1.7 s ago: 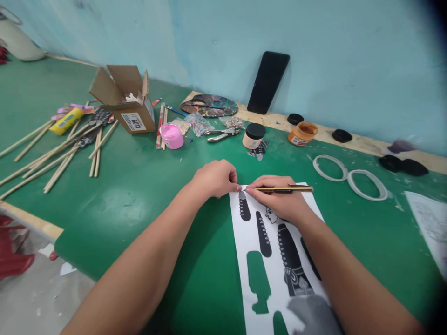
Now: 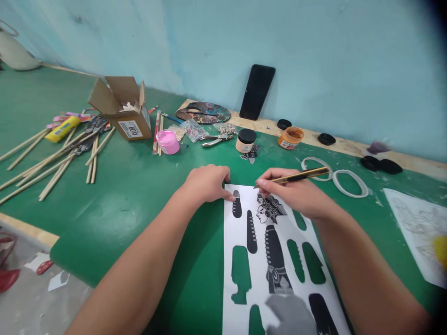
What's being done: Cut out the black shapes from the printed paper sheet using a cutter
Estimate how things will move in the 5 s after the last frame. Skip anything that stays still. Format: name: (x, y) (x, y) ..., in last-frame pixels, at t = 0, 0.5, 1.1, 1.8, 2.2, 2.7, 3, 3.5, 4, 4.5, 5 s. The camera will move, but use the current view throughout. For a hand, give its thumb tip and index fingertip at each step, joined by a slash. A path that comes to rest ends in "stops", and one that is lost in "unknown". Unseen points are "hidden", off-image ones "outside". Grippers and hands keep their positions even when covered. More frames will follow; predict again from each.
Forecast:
white paper sheet with black printed shapes: (275, 266) (248, 277) (248, 276) (248, 276) (248, 276) (248, 277) (248, 277) (248, 277) (245, 277) (244, 276) (243, 271)
yellow and black cutter: (295, 178) (284, 188) (279, 186) (278, 186) (279, 186) (280, 186) (280, 188) (282, 190) (281, 193) (295, 192) (278, 198)
left hand: (234, 200)/(225, 183) (241, 195)/(235, 185) (242, 189)/(234, 187) (242, 188)/(235, 187) (242, 188)/(234, 187) (242, 189)/(235, 187) (241, 189)/(234, 187) (241, 189)/(234, 187) (241, 189)/(234, 187) (251, 207)/(232, 193) (247, 200)/(236, 196)
right hand: (260, 182)/(262, 190) (255, 199)/(258, 206) (251, 190)/(249, 191) (251, 192)/(248, 192) (251, 191)/(249, 191) (251, 189)/(250, 192) (251, 190)/(250, 192) (253, 190)/(252, 195) (254, 190)/(257, 197) (268, 167)/(262, 168) (253, 187)/(265, 183)

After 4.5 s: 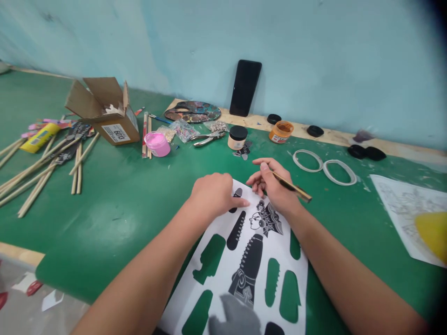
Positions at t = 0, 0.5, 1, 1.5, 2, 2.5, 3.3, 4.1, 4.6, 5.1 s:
white paper sheet with black printed shapes: (245, 273) (243, 268) (246, 268) (248, 270) (245, 281) (242, 276) (197, 241) (195, 222) stops
yellow and black cutter: (288, 185) (273, 192) (283, 190) (285, 191) (298, 177) (282, 183) (286, 176) (283, 179) (281, 181) (280, 182)
left hand: (247, 203)/(227, 192) (243, 197)/(231, 194) (248, 189)/(246, 192) (253, 190)/(248, 191) (244, 198)/(234, 194) (239, 200)/(230, 182) (238, 186)/(242, 180) (237, 188)/(249, 181) (237, 187)/(247, 187) (236, 187)/(247, 187)
right hand: (261, 162)/(255, 164) (248, 183)/(258, 178) (251, 178)/(265, 175) (253, 178)/(267, 176) (276, 156)/(249, 158) (249, 183)/(250, 185) (255, 179)/(256, 181) (253, 184)/(255, 187) (251, 185)/(252, 188) (251, 186)/(252, 189)

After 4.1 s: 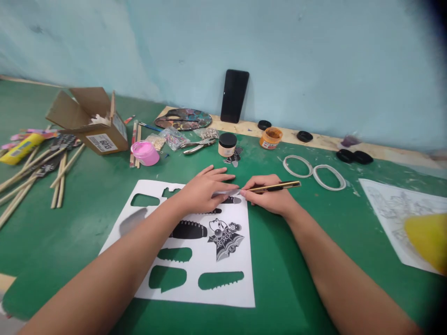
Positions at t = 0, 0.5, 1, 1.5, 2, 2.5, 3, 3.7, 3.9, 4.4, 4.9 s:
yellow and black cutter: (272, 187) (270, 190) (269, 190) (270, 193) (272, 193) (273, 193) (275, 195) (274, 206) (275, 207) (283, 197) (261, 211)
left hand: (226, 197)/(239, 189) (226, 196)/(237, 195) (226, 196)/(237, 196) (226, 196)/(238, 196) (226, 196)/(238, 196) (225, 196)/(238, 196) (226, 196)/(238, 196) (226, 196)/(238, 195) (226, 196)/(238, 195) (226, 196)/(237, 195) (237, 207)/(234, 190)
right hand: (242, 193)/(244, 195) (240, 194)/(242, 197) (240, 195)/(241, 198) (242, 196)/(243, 199) (243, 197)/(243, 199) (244, 197)/(246, 201) (245, 198)/(248, 202) (248, 200)/(250, 206) (248, 200)/(251, 206) (247, 187)/(253, 191) (239, 201)/(261, 196)

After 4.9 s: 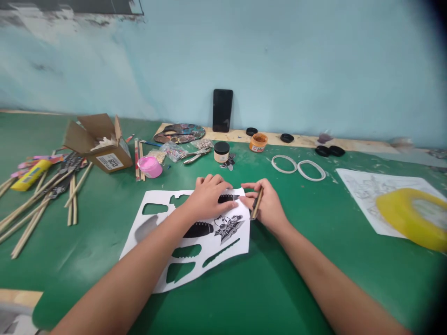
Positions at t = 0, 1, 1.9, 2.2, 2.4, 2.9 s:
left hand: (237, 203)/(232, 190) (228, 194)/(235, 183) (228, 197)/(239, 181) (228, 199)/(240, 182) (229, 196)/(237, 179) (226, 191)/(233, 176)
right hand: (238, 197)/(256, 191) (238, 197)/(253, 189) (234, 203)/(248, 189) (234, 202)/(248, 188) (234, 201)/(247, 188) (236, 199)/(243, 188)

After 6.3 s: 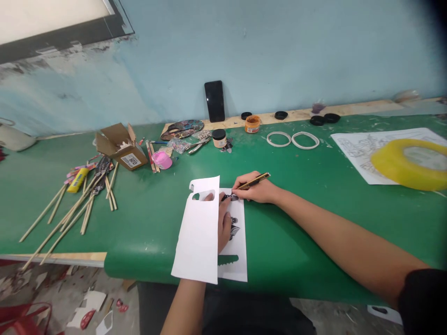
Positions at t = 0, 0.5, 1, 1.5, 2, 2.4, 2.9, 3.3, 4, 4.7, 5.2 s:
white paper sheet with black printed shapes: (209, 232) (209, 232) (209, 233) (208, 233) (200, 234) (171, 226) (183, 200) stops
yellow and black cutter: (252, 181) (252, 184) (254, 184) (255, 186) (255, 187) (251, 197) (248, 199) (246, 202) (245, 202) (244, 203) (247, 194)
left hand: (228, 213)/(231, 198) (227, 214)/(230, 198) (226, 213)/(230, 197) (226, 214)/(231, 198) (205, 198)/(203, 187) (203, 201)/(199, 192) (219, 211)/(217, 190) stops
right hand: (235, 193)/(235, 195) (236, 193)/(235, 197) (237, 193)/(237, 197) (238, 194)/(238, 197) (236, 190)/(236, 193) (229, 205)/(231, 208) (225, 213)/(227, 214) (225, 215)/(226, 216) (226, 216)/(226, 217) (225, 217)/(225, 219) (225, 209)/(228, 209)

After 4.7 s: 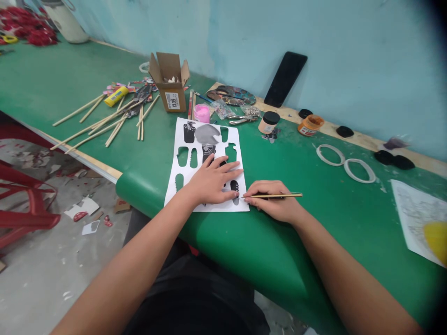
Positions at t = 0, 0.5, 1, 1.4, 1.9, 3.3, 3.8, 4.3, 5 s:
white paper sheet with black printed shapes: (207, 163) (207, 163) (209, 163) (208, 163) (209, 161) hidden (208, 164) (207, 166) (263, 182)
yellow and black cutter: (272, 195) (281, 189) (274, 195) (272, 194) (272, 194) (273, 192) (272, 193) (273, 197) (273, 203)
right hand: (245, 199)/(243, 201) (250, 192)/(251, 193) (246, 196)/(245, 197) (246, 198)/(243, 197) (246, 198)/(243, 198) (245, 197)/(244, 197) (245, 196)/(245, 199) (244, 193)/(244, 193) (243, 196)/(241, 196)

